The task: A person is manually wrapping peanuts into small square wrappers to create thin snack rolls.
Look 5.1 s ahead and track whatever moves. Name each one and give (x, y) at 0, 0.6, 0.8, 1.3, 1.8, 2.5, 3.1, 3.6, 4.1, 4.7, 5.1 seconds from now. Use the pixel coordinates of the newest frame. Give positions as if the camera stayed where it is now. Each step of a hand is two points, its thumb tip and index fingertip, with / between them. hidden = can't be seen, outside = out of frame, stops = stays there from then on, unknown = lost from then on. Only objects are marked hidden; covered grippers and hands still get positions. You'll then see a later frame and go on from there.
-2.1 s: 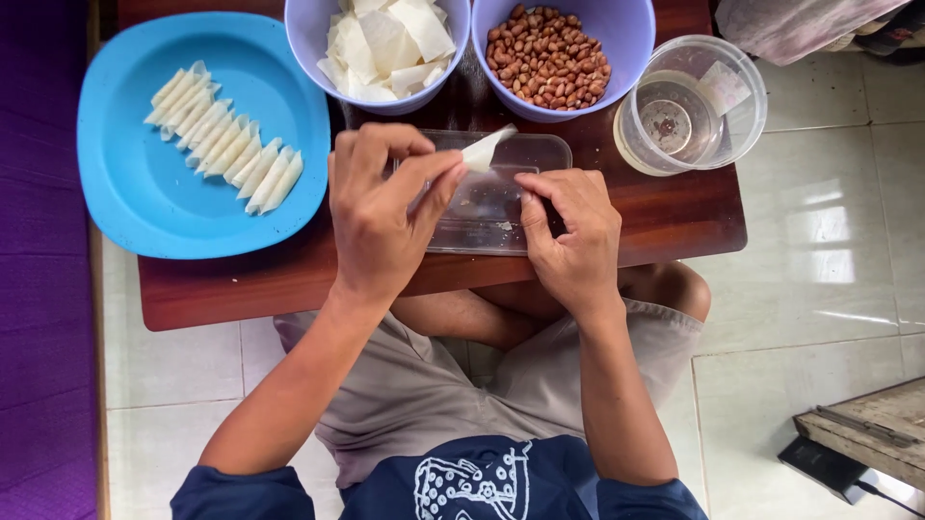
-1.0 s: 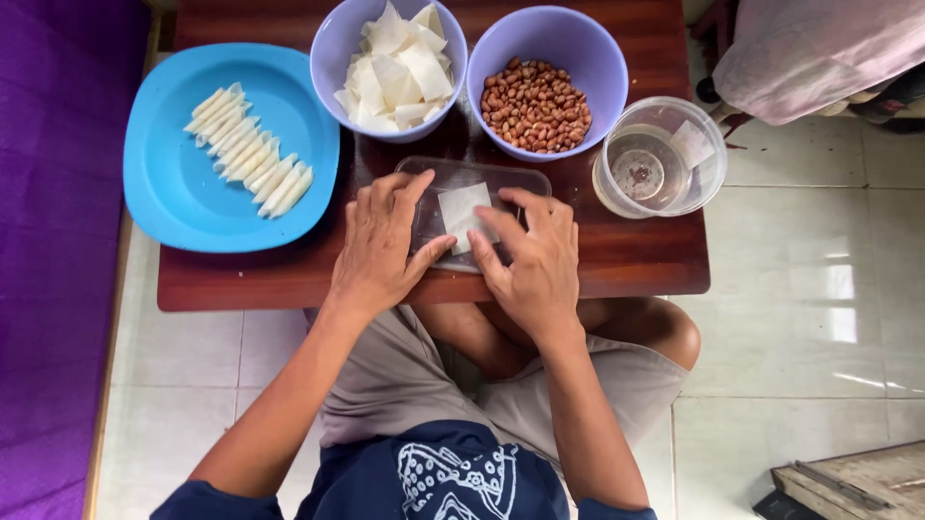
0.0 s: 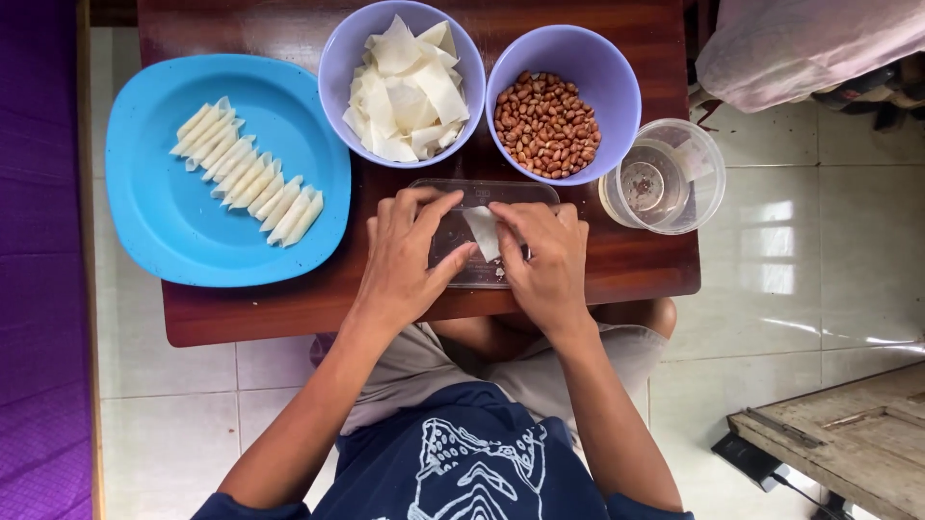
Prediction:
thin white square wrapper: (484, 231) (503, 227) (501, 228) (496, 224) (492, 228) (504, 239) stops
left hand: (475, 249)/(463, 196) (489, 232)/(499, 220) (465, 240)/(480, 230) (478, 239)/(479, 219) (484, 241)/(482, 219) (503, 222)/(509, 196) (521, 80)/(550, 52) (534, 77)/(552, 53) (535, 74)/(556, 49) (566, 62)/(584, 41) (555, 67)/(576, 43)
right hand: (497, 225)/(485, 210) (519, 237)/(532, 199) (550, 243)/(527, 223) (499, 238)/(501, 226) (502, 235)/(506, 235) (592, 194)/(588, 176) (583, 106)/(570, 81) (622, 111)/(608, 93) (598, 106)/(594, 99) (620, 103)/(612, 89) (594, 125)/(592, 126)

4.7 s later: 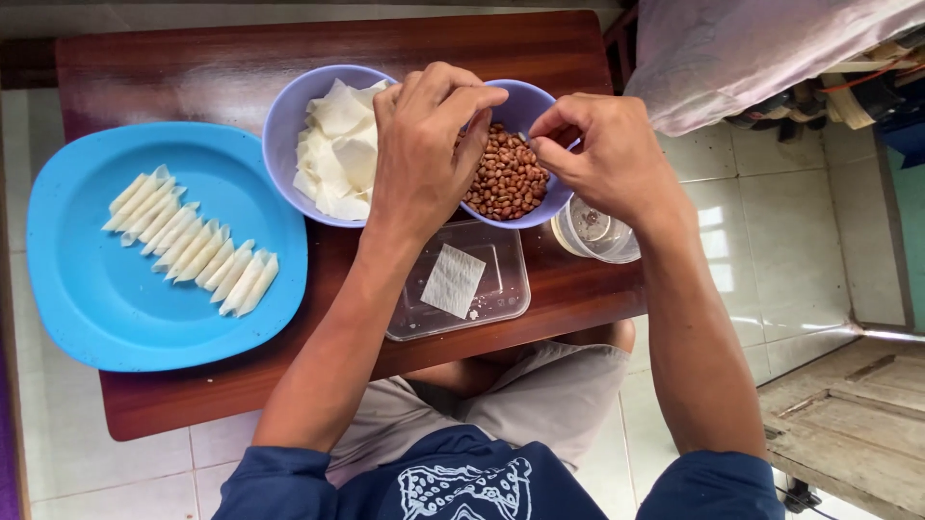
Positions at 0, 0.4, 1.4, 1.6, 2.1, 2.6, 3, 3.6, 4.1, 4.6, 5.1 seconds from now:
thin white square wrapper: (452, 280) (452, 280) (452, 280) (457, 272) (449, 285) (446, 267) (449, 260) (444, 258) (455, 253) stops
pinch of reddish-brown peanuts: (532, 143) hidden hidden (492, 272) (501, 271) (498, 274) (497, 276) (495, 269) hidden hidden hidden
left hand: (490, 116)/(504, 98) (481, 120)/(496, 99) (513, 295)/(526, 276) (455, 309)/(457, 294) (443, 278)/(449, 249) (449, 271)/(429, 237) (430, 253)/(443, 242) (469, 295)/(463, 277) (456, 293)/(454, 290) stops
right hand: (544, 146)/(535, 135) (526, 166)/(524, 166) (492, 290)/(489, 283) (495, 278)/(489, 270) (504, 274)/(500, 270) (504, 273)/(499, 271) (503, 273)/(498, 271) (496, 274)/(492, 267) (465, 290)/(461, 288) (459, 289)/(456, 283) (458, 281)/(455, 283)

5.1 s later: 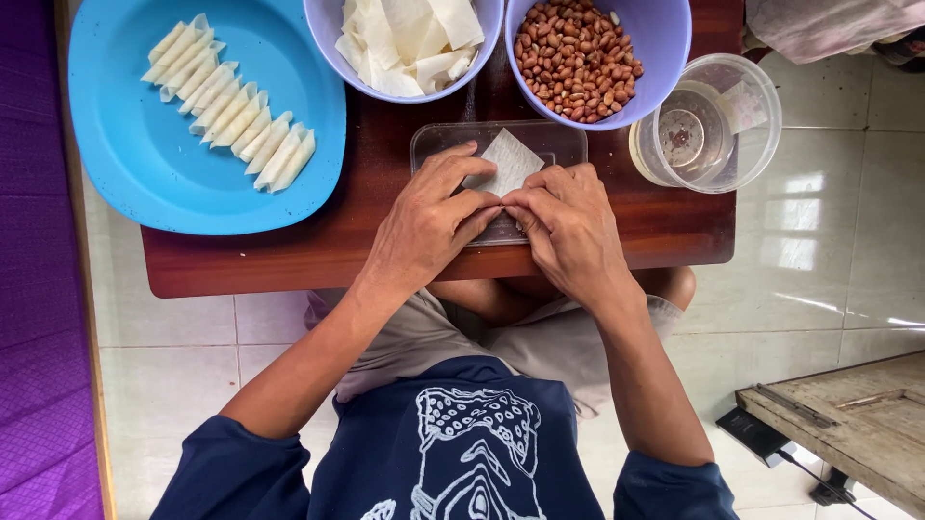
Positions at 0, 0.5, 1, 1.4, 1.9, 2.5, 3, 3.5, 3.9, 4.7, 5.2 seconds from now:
thin white square wrapper: (507, 163) (507, 161) (509, 162) (510, 163) (518, 159) (520, 160) (521, 160) (514, 168) (515, 170) (513, 169) (505, 182)
left hand: (499, 207)/(495, 205) (499, 201)/(489, 201) (497, 201)/(491, 192) (497, 200)/(494, 197) (503, 196)/(497, 193) (506, 194)/(503, 184) (504, 189)/(504, 184) (502, 201)/(499, 195) (500, 198)/(498, 192) (499, 193)/(496, 186) (496, 206)/(490, 206)

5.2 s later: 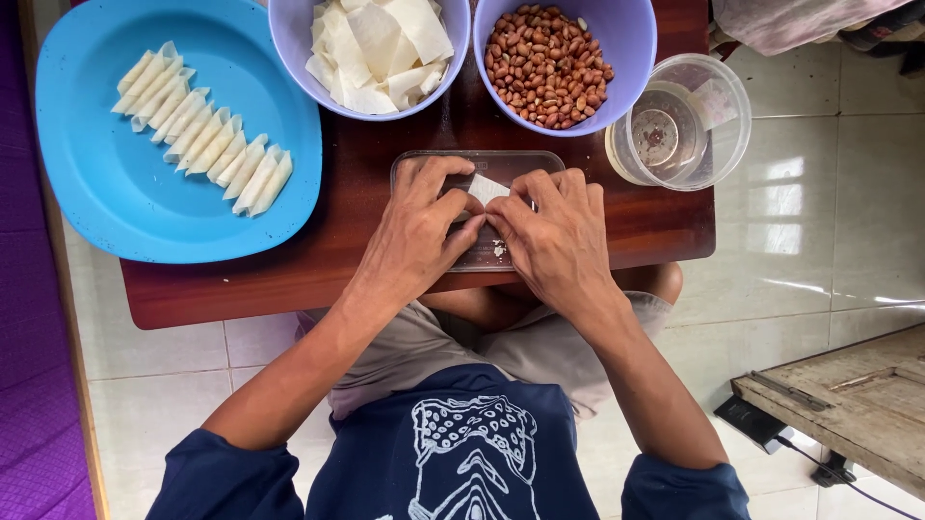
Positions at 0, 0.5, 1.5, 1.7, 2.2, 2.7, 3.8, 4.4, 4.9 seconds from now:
thin white square wrapper: (487, 191) (486, 191) (477, 179) (477, 179) (481, 201) (485, 226) (498, 210) (500, 217) (503, 237)
left hand: (479, 214)/(473, 215) (478, 210)/(470, 209) (472, 196)/(465, 190) (469, 193)/(464, 192) (426, 192)/(443, 166) (488, 225)/(499, 204) (514, 223)/(507, 214) (524, 236)/(509, 219) (529, 254)/(501, 227)
right hand: (489, 208)/(495, 210) (490, 203)/(493, 205) (480, 187)/(482, 187) (479, 186)/(481, 187) (493, 200)/(486, 198) (487, 215)/(492, 238) (527, 212)/(511, 207) (513, 223)/(517, 218) (515, 246)/(506, 238)

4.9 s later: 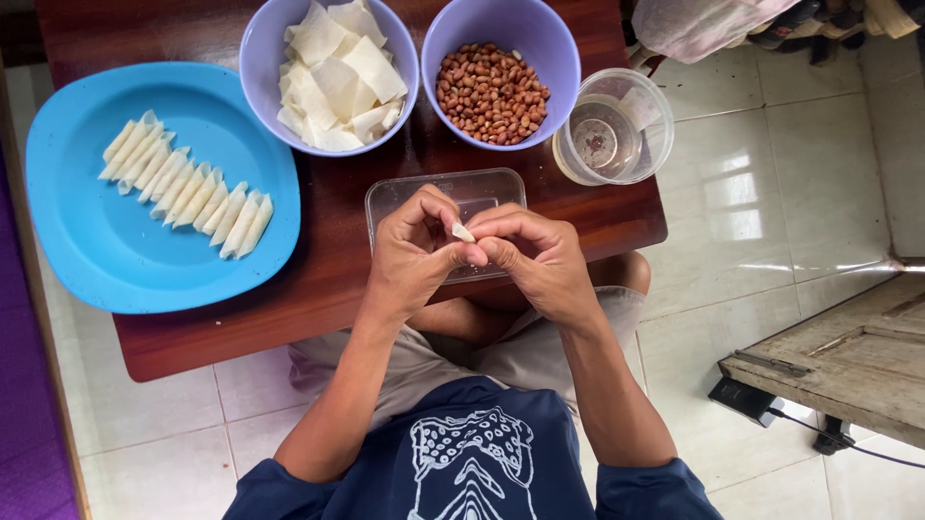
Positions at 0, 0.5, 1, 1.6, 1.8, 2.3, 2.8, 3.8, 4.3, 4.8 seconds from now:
thin white square wrapper: (462, 233) (473, 226) (474, 204) (189, 179) (91, 144) (127, 147) (134, 145) (98, 136) stops
thin white square wrapper: hidden hidden hidden hidden hidden hidden hidden (242, 83) (313, 81) (480, 199)
left hand: (492, 250)/(463, 230) (512, 241)/(512, 226) (450, 238)/(456, 227) (99, 284)/(107, 279) outside (41, 179)/(24, 166) (47, 172)/(38, 168) (228, 116)/(222, 93) (301, 57)/(298, 47) (489, 202)/(491, 183)
right hand: (477, 244)/(468, 237) (502, 242)/(504, 240) (476, 213)/(483, 185) (108, 219)/(77, 202) (26, 157)/(6, 164) (56, 151)/(54, 149) (74, 146)/(62, 142) (392, 54)/(381, 30) (417, 95)/(409, 63) (495, 191)/(495, 180)

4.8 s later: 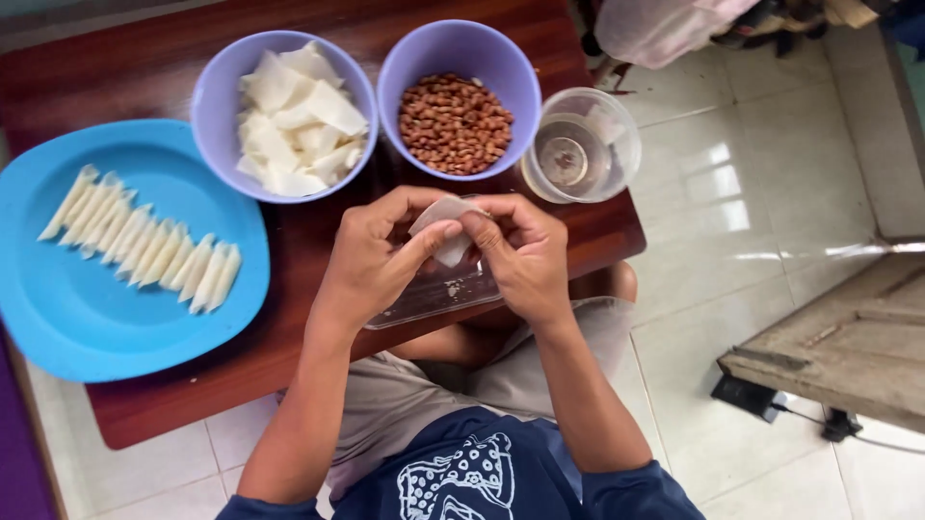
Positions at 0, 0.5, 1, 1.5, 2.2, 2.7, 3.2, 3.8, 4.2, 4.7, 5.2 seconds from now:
thin white square wrapper: (447, 227) (467, 236) (466, 254) (458, 253) (442, 248) stops
left hand: (456, 228)/(457, 209) (457, 229)/(464, 223) (470, 236)/(472, 232) (467, 240)/(470, 234) (456, 256)/(466, 248) (455, 256)/(463, 250) (455, 260)/(463, 254) (455, 260)/(465, 255) (455, 262)/(462, 253) stops
right hand: (463, 216)/(462, 206) (489, 232)/(488, 232) (477, 251)/(484, 250) (472, 256)/(479, 249) (464, 256)/(472, 253) (464, 257)/(473, 255) (468, 257)/(480, 266) (466, 259)/(483, 266) (472, 260)/(480, 261) (510, 227)/(506, 247) (468, 251)/(466, 245)

